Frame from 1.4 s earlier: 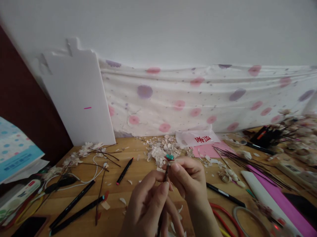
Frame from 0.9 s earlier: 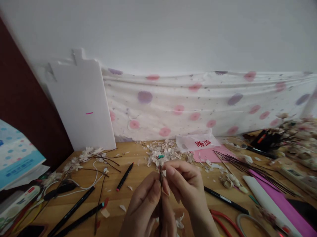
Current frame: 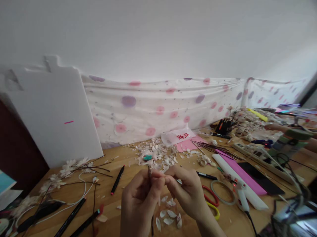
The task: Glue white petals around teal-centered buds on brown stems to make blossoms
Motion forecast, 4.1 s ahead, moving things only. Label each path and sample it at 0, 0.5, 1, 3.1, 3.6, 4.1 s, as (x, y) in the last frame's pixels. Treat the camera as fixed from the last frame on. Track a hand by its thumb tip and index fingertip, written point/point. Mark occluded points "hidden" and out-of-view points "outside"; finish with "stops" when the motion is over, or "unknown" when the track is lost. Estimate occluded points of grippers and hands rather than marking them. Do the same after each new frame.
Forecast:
brown stem with teal-centered white blossom: (150, 179) (144, 179) (147, 175) hidden hidden (181, 199)
white hot glue gun with red pattern: (240, 189) (240, 189) (240, 189) (239, 236) (238, 234) (234, 232)
left hand: (164, 173)/(163, 179) (155, 175)/(156, 183) (154, 164)/(154, 174) unknown
right hand: (160, 174)/(164, 190) (168, 180)/(161, 193) (235, 184)/(239, 191) outside/(224, 232) outside/(222, 230) outside/(221, 229)

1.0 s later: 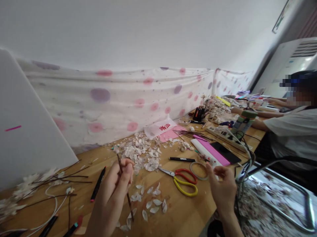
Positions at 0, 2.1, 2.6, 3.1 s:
brown stem with teal-centered white blossom: (123, 175) hidden hidden (159, 192)
white hot glue gun with red pattern: (213, 164) (209, 211) (208, 211) (205, 209)
right hand: (207, 163)/(211, 167) (198, 225)/(198, 209) (198, 225)/(196, 209) (196, 224)/(195, 208)

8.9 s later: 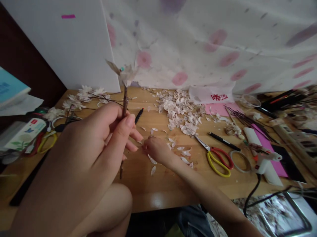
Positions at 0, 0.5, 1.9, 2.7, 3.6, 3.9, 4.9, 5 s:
brown stem with teal-centered white blossom: hidden hidden (196, 109) (209, 109) (172, 95) (203, 102) (209, 111) (213, 111)
small white petal: hidden (172, 113) (228, 102) (234, 112) (223, 103) (226, 97) (214, 112) (221, 114)
right hand: (140, 151)/(142, 147) (173, 118)/(169, 114) (229, 116)/(223, 103) (240, 113)/(232, 101) (223, 106)/(228, 96) (222, 102)/(235, 96) (211, 121)/(209, 115) (219, 118)/(214, 113)

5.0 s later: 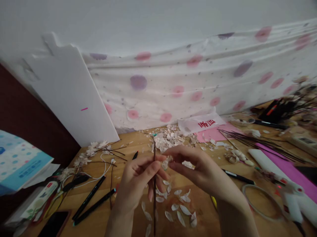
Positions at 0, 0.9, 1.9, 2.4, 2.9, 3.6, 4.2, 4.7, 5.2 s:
brown stem with teal-centered white blossom: (155, 161) (169, 171) (172, 171) (171, 169) (171, 170) (176, 175) stops
small white petal: (165, 161) (181, 136) (183, 148) (180, 137) (183, 150) (182, 152) (183, 151) stops
left hand: (161, 160)/(165, 159) (170, 172)/(182, 177) (173, 171)/(185, 179) (172, 171)/(184, 177) (171, 171)/(182, 179) (175, 177)/(187, 187) (176, 178)/(188, 189) (178, 178)/(190, 190) (177, 175)/(189, 187)
right hand: (167, 163)/(162, 159) (192, 141)/(181, 139) (186, 149)/(186, 145) (194, 143)/(180, 137) (185, 151)/(188, 152) (182, 151)/(187, 155) (182, 149)/(187, 155) stops

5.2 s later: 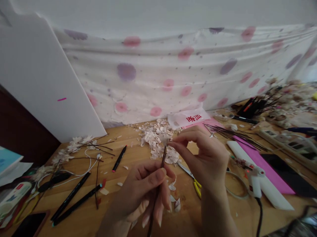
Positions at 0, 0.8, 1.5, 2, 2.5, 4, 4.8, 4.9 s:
brown stem with teal-centered white blossom: (162, 165) (162, 165) (168, 169) (167, 187) (164, 178) (166, 170) (154, 168) (151, 165)
small white petal: (168, 141) (164, 151) (173, 161) hidden hidden hidden hidden hidden
left hand: (163, 167)/(174, 177) (167, 171)/(173, 182) (172, 179)/(186, 190) (167, 189)/(163, 209) (161, 171)/(163, 190) (157, 167)/(161, 184) (140, 165)/(154, 161) (142, 165)/(156, 166)
right hand: (168, 140)/(172, 145) (165, 160)/(165, 159) (164, 175)/(169, 168) (170, 214)/(166, 185) (163, 190)/(159, 181) (157, 184)/(164, 177) (165, 171)/(165, 173) (164, 173)/(162, 174)

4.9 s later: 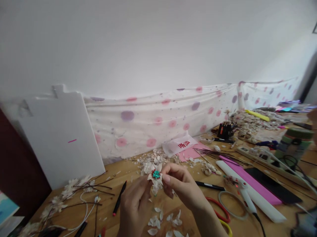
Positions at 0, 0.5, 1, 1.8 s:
brown stem with teal-centered white blossom: (155, 178) (156, 176) (152, 173) (145, 174)
left hand: (148, 183)/(158, 183) (153, 184)/(160, 181) (151, 179)/(158, 174) (145, 181)/(149, 176)
right hand: (163, 175)/(162, 183) (165, 173)/(162, 179) (167, 166)/(159, 174) (205, 184)/(206, 186)

